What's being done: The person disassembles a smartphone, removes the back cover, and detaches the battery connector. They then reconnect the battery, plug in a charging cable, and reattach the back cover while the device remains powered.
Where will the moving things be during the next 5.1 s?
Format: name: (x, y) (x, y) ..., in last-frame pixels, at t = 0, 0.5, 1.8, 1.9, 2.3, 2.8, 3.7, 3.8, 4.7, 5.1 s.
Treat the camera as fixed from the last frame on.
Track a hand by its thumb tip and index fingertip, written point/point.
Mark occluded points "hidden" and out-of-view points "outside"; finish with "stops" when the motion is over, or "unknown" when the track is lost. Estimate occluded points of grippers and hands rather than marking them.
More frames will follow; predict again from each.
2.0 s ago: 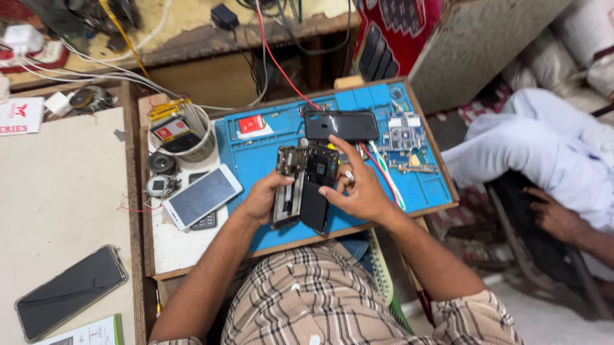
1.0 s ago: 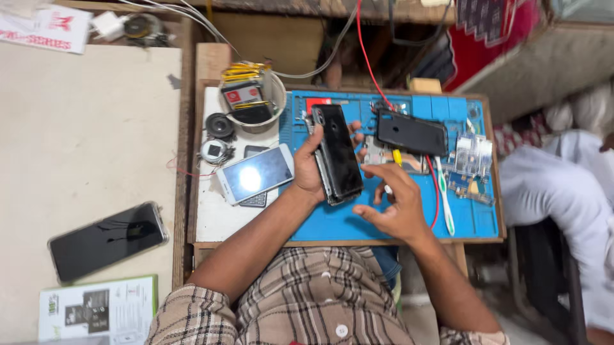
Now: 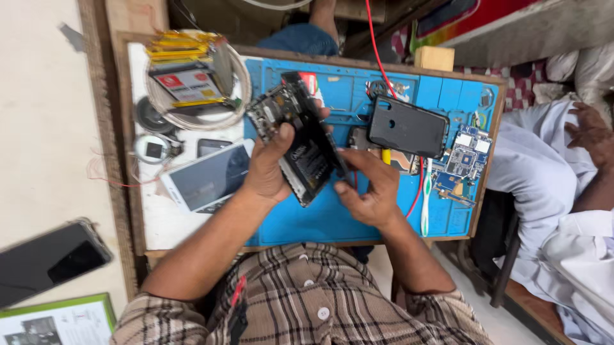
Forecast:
opened smartphone with exposed battery: (292, 146) (285, 162) (314, 150) (315, 150) (316, 145) (319, 146) (322, 147) (323, 144) (317, 143) (319, 148)
glossy black phone back cover: (316, 128) (324, 134) (350, 137) (355, 134) (366, 129) (362, 127) (370, 125) (371, 122) (394, 146) (388, 149)
left hand: (284, 131)/(307, 104) (253, 131)/(310, 116) (298, 138)/(335, 124) (299, 131)/(333, 122) (301, 127)/(324, 120) (331, 146)/(333, 127) (337, 138)/(333, 116) (336, 139)/(331, 117) (329, 136)/(328, 109) (330, 139)/(332, 115)
right hand: (334, 183)/(341, 151) (327, 186)/(337, 161) (339, 178)/(355, 163) (338, 177)/(354, 166) (348, 173)/(357, 162) (351, 171)/(357, 157) (355, 167)/(363, 157) (356, 168)/(370, 154) (397, 184)/(430, 158) (399, 182)/(414, 162)

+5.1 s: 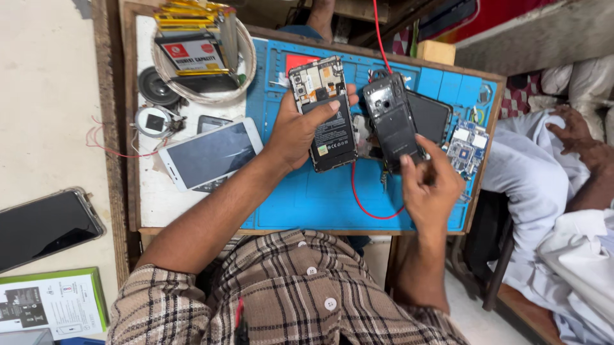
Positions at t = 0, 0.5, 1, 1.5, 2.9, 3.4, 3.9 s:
opened smartphone with exposed battery: (323, 114) (332, 124) (329, 122) (320, 110) (324, 121) (321, 116) (319, 115)
glossy black phone back cover: (393, 123) (401, 110) stops
left hand: (336, 104)/(339, 80) (344, 116)/(343, 93) (336, 115)/(346, 92) (280, 66)/(333, 70) (333, 111)/(338, 94) (330, 92)/(341, 86) (332, 100)/(334, 78)
right hand: (403, 157)/(419, 136) (353, 107)/(358, 96) (359, 118)/(368, 103) (322, 163)/(340, 132) (353, 111)/(354, 102) (357, 117)/(358, 111) (377, 123)/(406, 95)

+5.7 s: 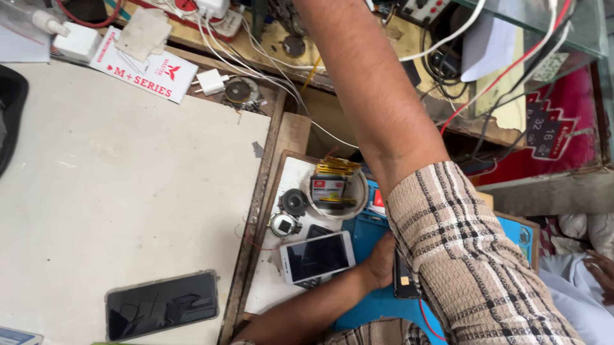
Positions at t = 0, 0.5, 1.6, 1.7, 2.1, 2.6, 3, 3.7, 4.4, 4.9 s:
opened smartphone with exposed battery: (406, 272) (411, 265) (433, 222) (435, 231) (442, 234) (434, 239) (431, 239) (429, 243) (437, 241) (434, 241)
left hand: (406, 229)/(427, 229) (405, 234)/(432, 241) (410, 192)/(439, 185) (418, 201)/(443, 193) (448, 223)/(451, 201) (448, 231)/(448, 216) (444, 237)/(446, 216) (441, 243)/(443, 221) (443, 228)/(450, 218) (417, 208)/(445, 212)

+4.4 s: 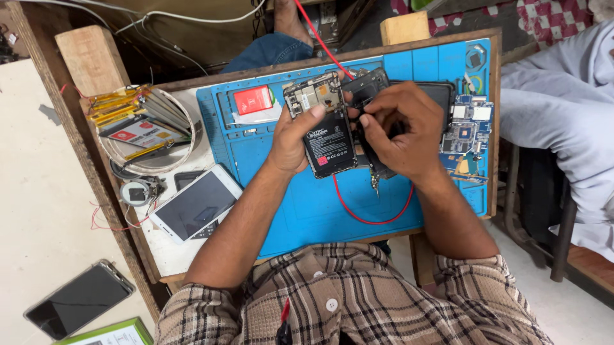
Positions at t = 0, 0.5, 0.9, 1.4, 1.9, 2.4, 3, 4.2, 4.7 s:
opened smartphone with exposed battery: (321, 125) (322, 125) (316, 124) (310, 123) (311, 124) (313, 125) (310, 125) (299, 129) (287, 130)
glossy black phone back cover: (378, 120) (378, 120) (378, 120) (378, 120) (378, 120) (378, 120) (378, 120) (343, 120) (342, 96)
left hand: (318, 106)/(336, 81) (276, 93)/(330, 74) (251, 88)/(321, 62) (228, 96)/(308, 54) (231, 97)/(311, 56) (239, 91)/(318, 54) (235, 90)/(320, 58) (317, 104)/(282, 47) (359, 117)/(318, 36)
right hand: (365, 116)/(372, 107) (353, 136)/(337, 122) (359, 127)/(367, 120) (331, 167)/(338, 148) (327, 163)/(329, 156) (325, 167)/(326, 167) (334, 163)/(338, 156) (358, 138)/(368, 112) (335, 140)/(345, 116)

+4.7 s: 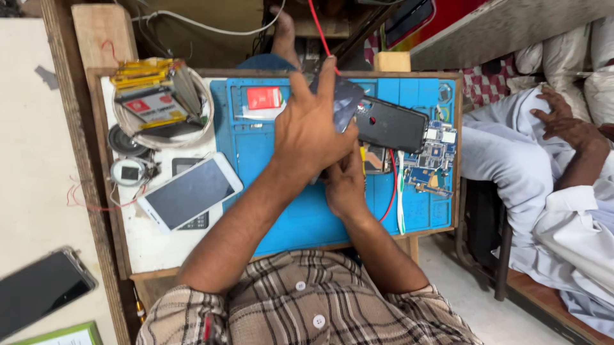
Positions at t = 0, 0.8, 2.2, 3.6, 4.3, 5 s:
opened smartphone with exposed battery: (290, 126) (273, 125) (288, 134) (306, 136) (294, 128) (297, 130)
glossy black phone back cover: (341, 105) (334, 130) (308, 147) (388, 124) (381, 124) (381, 124)
left hand: (353, 124)/(329, 51) (265, 93)/(287, 55) (305, 124)/(298, 70) (296, 137)/(320, 69) (232, 105)/(292, 69) (273, 115)/(303, 74)
right hand: (325, 148)/(335, 130) (339, 164)/(339, 126) (347, 151)/(319, 141) (410, 135)/(421, 121) (281, 174)/(305, 108) (318, 140)/(326, 126)

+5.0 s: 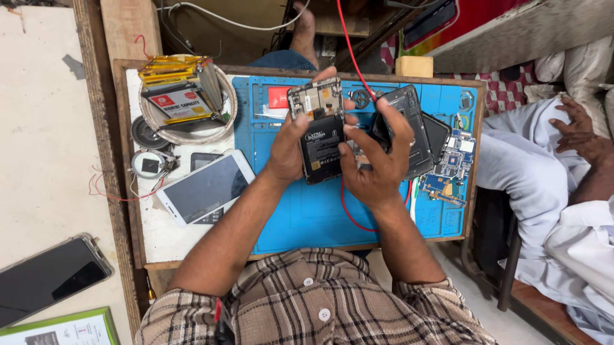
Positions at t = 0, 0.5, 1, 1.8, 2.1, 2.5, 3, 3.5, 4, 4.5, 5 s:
opened smartphone with exposed battery: (320, 130) (326, 137) (326, 137) (328, 141) (330, 139) (327, 141) (323, 138) (324, 139) (324, 139) (327, 138) (338, 132)
left hand: (299, 114)/(329, 71) (337, 127)/(340, 111) (334, 119)/(340, 108) (323, 115)/(343, 110) (317, 110)/(343, 107) (306, 106)/(345, 109) (280, 96)/(336, 103) (281, 97)/(337, 106) (285, 99)/(340, 96) (289, 102)/(342, 101) (345, 143)/(348, 102)
right hand: (340, 142)/(351, 128) (351, 123)/(359, 117) (349, 114)/(354, 107) (347, 120)/(356, 108) (349, 116)/(360, 106) (347, 116)/(355, 107) (344, 118)/(347, 105) (342, 118)/(344, 108) (345, 119)/(347, 110) (348, 120)/(352, 110) (361, 116)/(374, 93)

